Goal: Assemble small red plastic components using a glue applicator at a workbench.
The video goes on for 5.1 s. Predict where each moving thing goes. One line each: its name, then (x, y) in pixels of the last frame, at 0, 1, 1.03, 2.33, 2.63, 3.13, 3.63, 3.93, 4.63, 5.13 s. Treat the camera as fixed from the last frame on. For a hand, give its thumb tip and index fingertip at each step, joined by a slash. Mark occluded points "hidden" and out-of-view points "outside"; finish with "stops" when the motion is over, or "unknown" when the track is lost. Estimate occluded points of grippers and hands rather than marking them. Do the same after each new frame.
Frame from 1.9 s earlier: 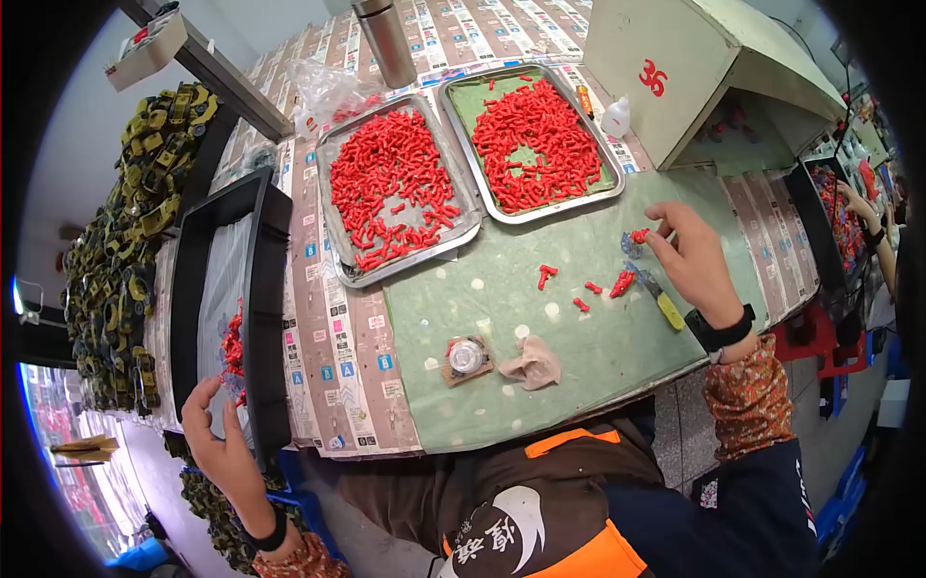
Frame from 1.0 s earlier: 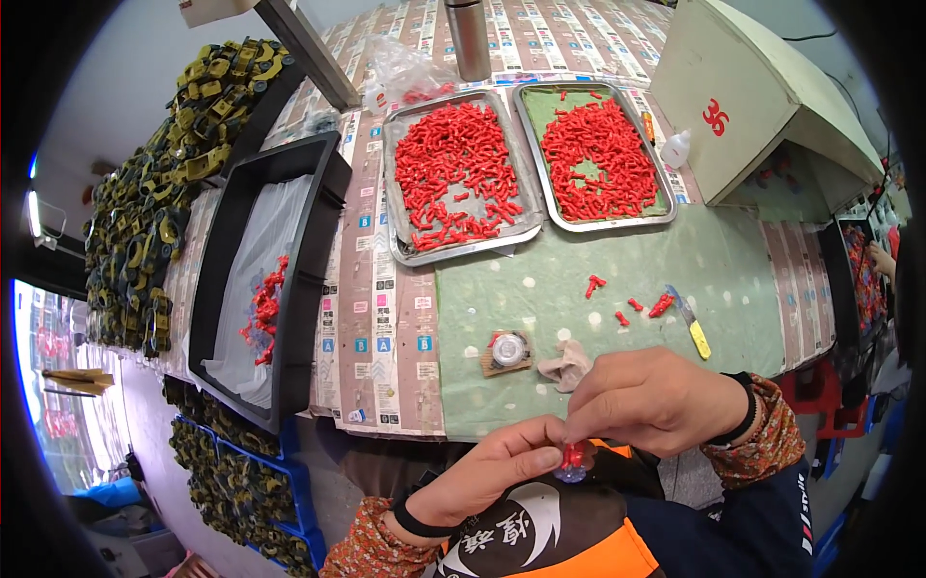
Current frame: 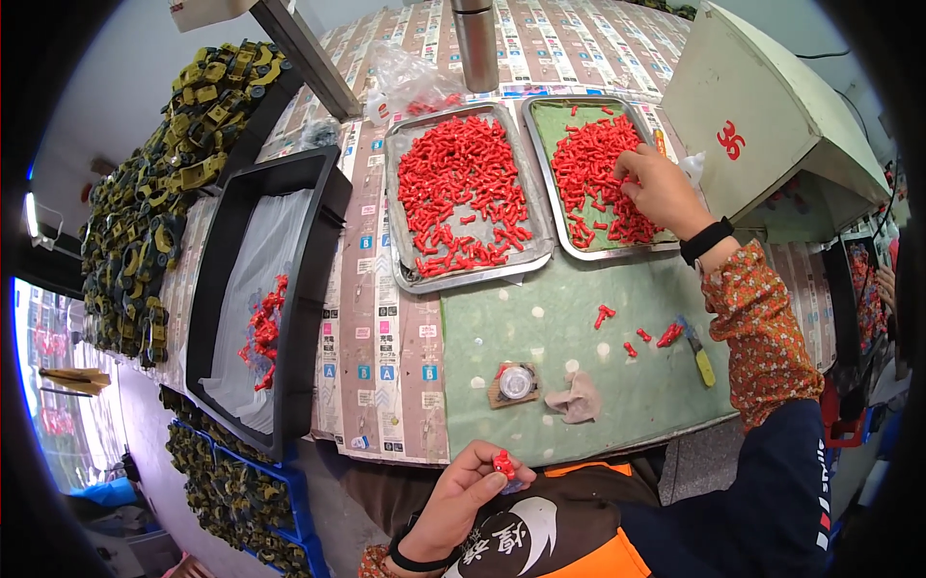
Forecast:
red toy figure with translucent blue base: (505, 468) (513, 440) (518, 437) (478, 453) (488, 453) (482, 452) (481, 449) (479, 448) (495, 449) (479, 466)
small red plastic limb piece: hidden (574, 364) (572, 389) (526, 447) (542, 405) (535, 379) (533, 380) (544, 383) (527, 429) (491, 470)
left hand: (501, 473)/(508, 465) (516, 459)/(522, 440) (522, 453)/(531, 434) (479, 461)/(489, 443) (489, 462)/(495, 441) (483, 462)/(490, 438) (480, 459)/(490, 436) (478, 457)/(488, 433) (492, 458)/(493, 440) (488, 476)/(469, 458)
right hand: (628, 187)/(623, 177) (586, 367)/(584, 350) (580, 393)/(575, 377) (536, 448)/(539, 445) (553, 417)/(551, 405) (566, 392)/(544, 378) (564, 394)/(541, 382) (556, 393)/(555, 384) (536, 435)/(542, 429) (510, 479)/(508, 469)

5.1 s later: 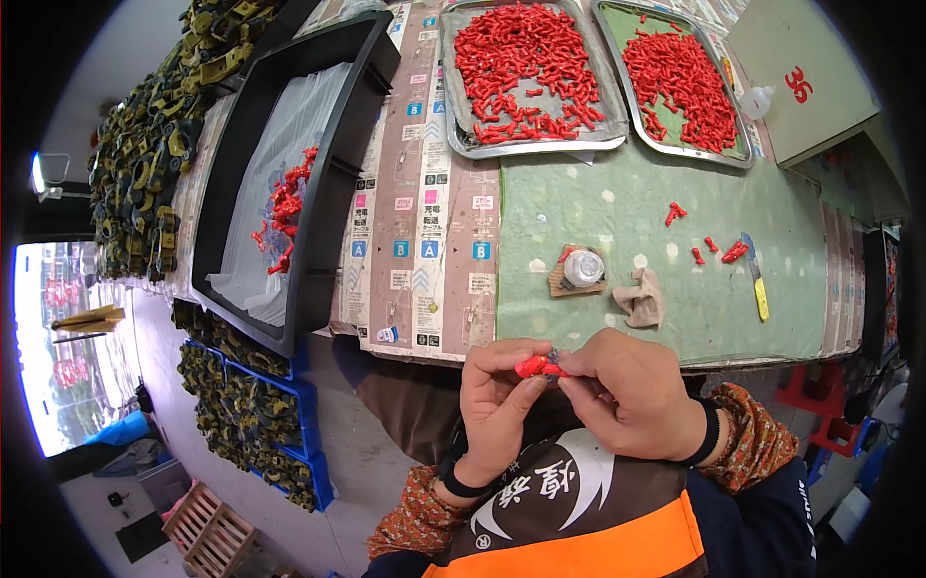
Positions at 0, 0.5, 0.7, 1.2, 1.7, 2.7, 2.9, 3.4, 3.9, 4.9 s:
red toy figure with translucent blue base: (532, 367) (535, 376) (537, 377) (533, 382) (538, 391) (546, 387) (546, 386) (549, 390) (550, 390) (553, 396)
small red plastic limb piece: (554, 370) (554, 375) (555, 375) (549, 382) (548, 387) (555, 380) (555, 378) (555, 382) (559, 383) (564, 395)
left hand: (541, 381)/(522, 357) (544, 391)/(520, 369) (543, 390)/(523, 370) (542, 390)/(525, 374) (541, 389)/(531, 379) (546, 388)/(540, 377) (547, 388)/(539, 376) (548, 388)/(544, 377) (550, 390)/(544, 377) (548, 394)/(549, 388)
right hand: (572, 384)/(577, 369) (570, 389)/(579, 374) (569, 390)/(578, 376) (567, 395)/(574, 381) (576, 407)/(576, 393) (574, 392)/(575, 380) (577, 395)/(572, 384) (579, 397)/(575, 385) (571, 392)/(572, 380) (570, 392)/(576, 390)

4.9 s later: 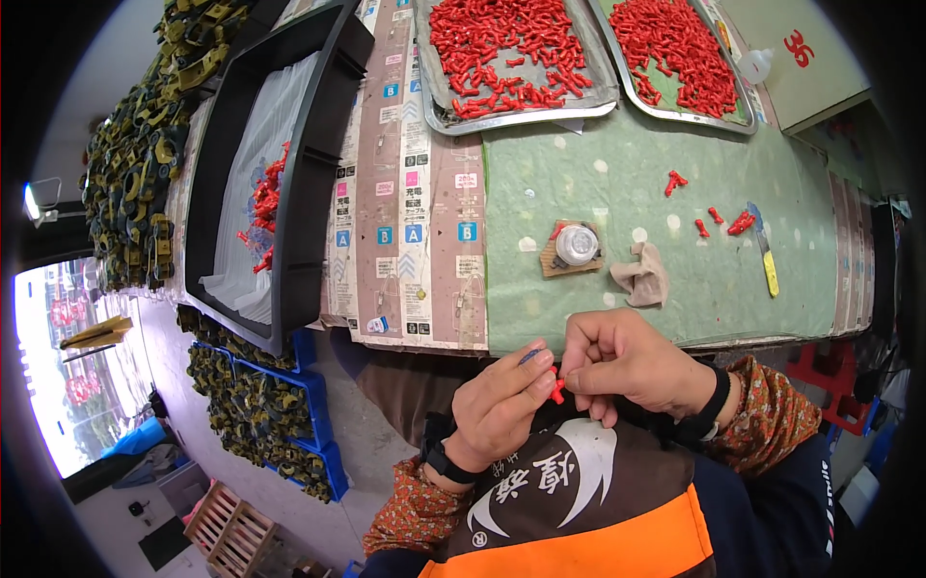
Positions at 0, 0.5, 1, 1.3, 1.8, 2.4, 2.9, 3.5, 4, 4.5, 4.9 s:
right hand: (568, 380)/(575, 377) (568, 381)/(575, 378) (570, 384)/(574, 381) (571, 387)/(575, 385) (570, 393)/(575, 393) (572, 395)/(576, 392) (569, 394)/(575, 391) (568, 392)/(572, 390) (569, 390)/(572, 387) (569, 360)/(571, 361) (570, 379)/(567, 365)

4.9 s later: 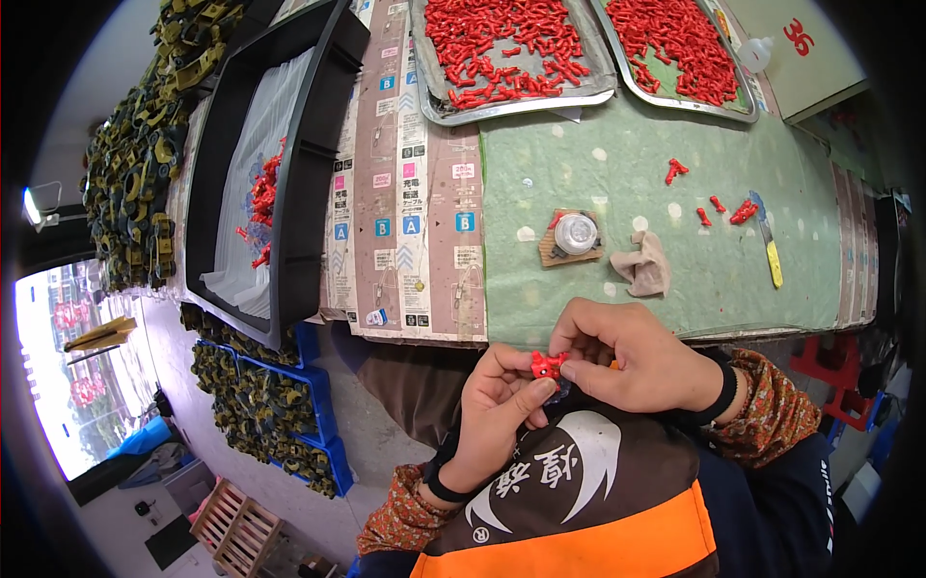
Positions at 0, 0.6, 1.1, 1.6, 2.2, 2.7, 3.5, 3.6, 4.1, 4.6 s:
red toy figure with translucent blue base: (546, 370) (549, 373) (545, 381) (551, 385) (556, 378) (523, 339) (502, 305) (500, 305) (523, 303) (524, 326)
small red plastic limb piece: (560, 358) (564, 363) (564, 374) (560, 385) (565, 374) hidden hidden hidden hidden hidden
small red plastic limb piece: hidden hidden hidden hidden hidden hidden hidden hidden (604, 203) (603, 237)
left hand: (545, 381)/(534, 362) (549, 386)/(540, 369) (537, 384)/(532, 384) (533, 390)/(541, 394) (547, 376)/(542, 368) (514, 348)/(512, 322) (504, 325)/(501, 285) (502, 325)/(499, 285) (520, 317)/(525, 279) (528, 341)/(523, 307)
right hand: (571, 371)/(567, 356) (572, 372)/(570, 362) (577, 380)/(566, 365) (568, 386)/(573, 378) (575, 364)/(587, 364) (606, 78)/(609, 74) (541, 58)/(541, 47) (538, 66)/(542, 54) (620, 205)/(603, 190) (625, 242)/(612, 227)

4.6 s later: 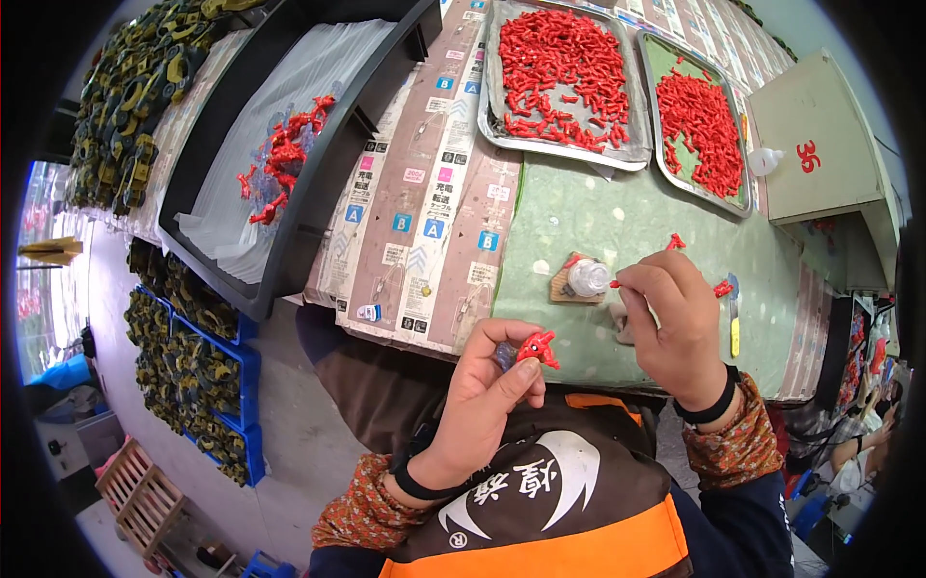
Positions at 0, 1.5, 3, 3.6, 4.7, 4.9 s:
red toy figure with translucent blue base: (531, 350) (535, 353) (542, 390) (532, 383) stops
small red plastic limb piece: (616, 285) (613, 299) (571, 382) (562, 383) stops
left hand: (534, 364)/(531, 332) (530, 360)/(536, 341) (545, 397)/(548, 374) (528, 381)/(539, 342) (533, 382)/(539, 346) (536, 382)/(539, 347)
right hand: (632, 293)/(629, 278) (625, 300)/(623, 301) (587, 383)/(588, 370) (578, 388)/(579, 375) stops

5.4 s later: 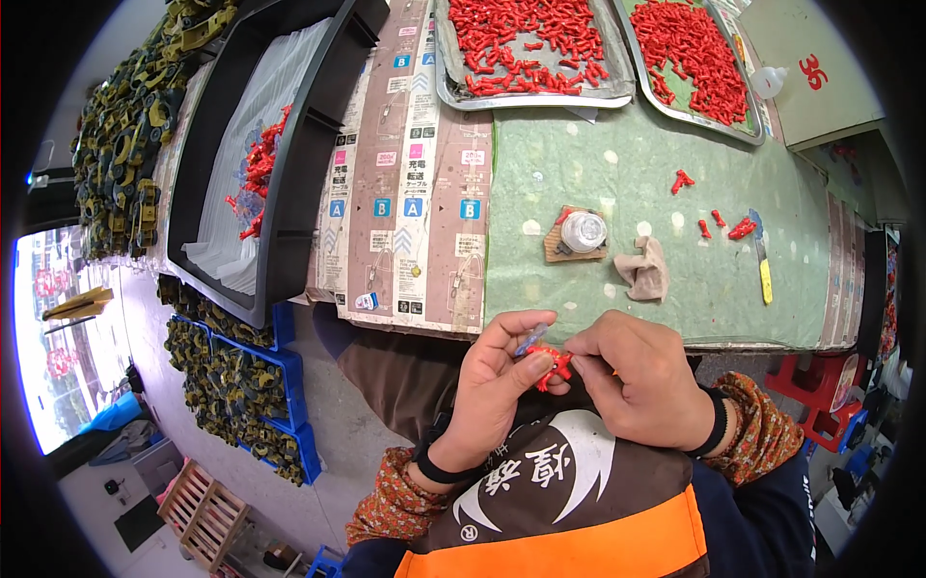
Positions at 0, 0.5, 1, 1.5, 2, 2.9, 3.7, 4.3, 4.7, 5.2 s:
red toy figure with translucent blue base: (544, 355) (545, 354) (545, 355) (544, 354) (543, 354) (525, 346) (542, 368) (545, 384) (548, 389) (560, 378)
small red plastic limb piece: (566, 357) (566, 357) (565, 358) (563, 358) (563, 357) hidden (564, 361) (563, 379) (563, 384) (575, 378)
left hand: (546, 357)/(548, 316) (549, 356)/(550, 317) (548, 355)/(552, 316) (547, 355)/(551, 316) (547, 353)/(549, 315) (498, 337)/(543, 309) (536, 380)/(531, 370) (546, 402)/(558, 408) (543, 406)/(560, 417) (556, 411)/(572, 413)
right hand: (584, 361)/(587, 353) (584, 359)/(590, 354) (584, 361)/(591, 356) (584, 361)/(592, 358) (584, 361)/(590, 357) (585, 352)/(567, 325) (582, 366)/(574, 343) (576, 385)/(581, 368) (575, 388)/(583, 375) (586, 382)/(593, 369)

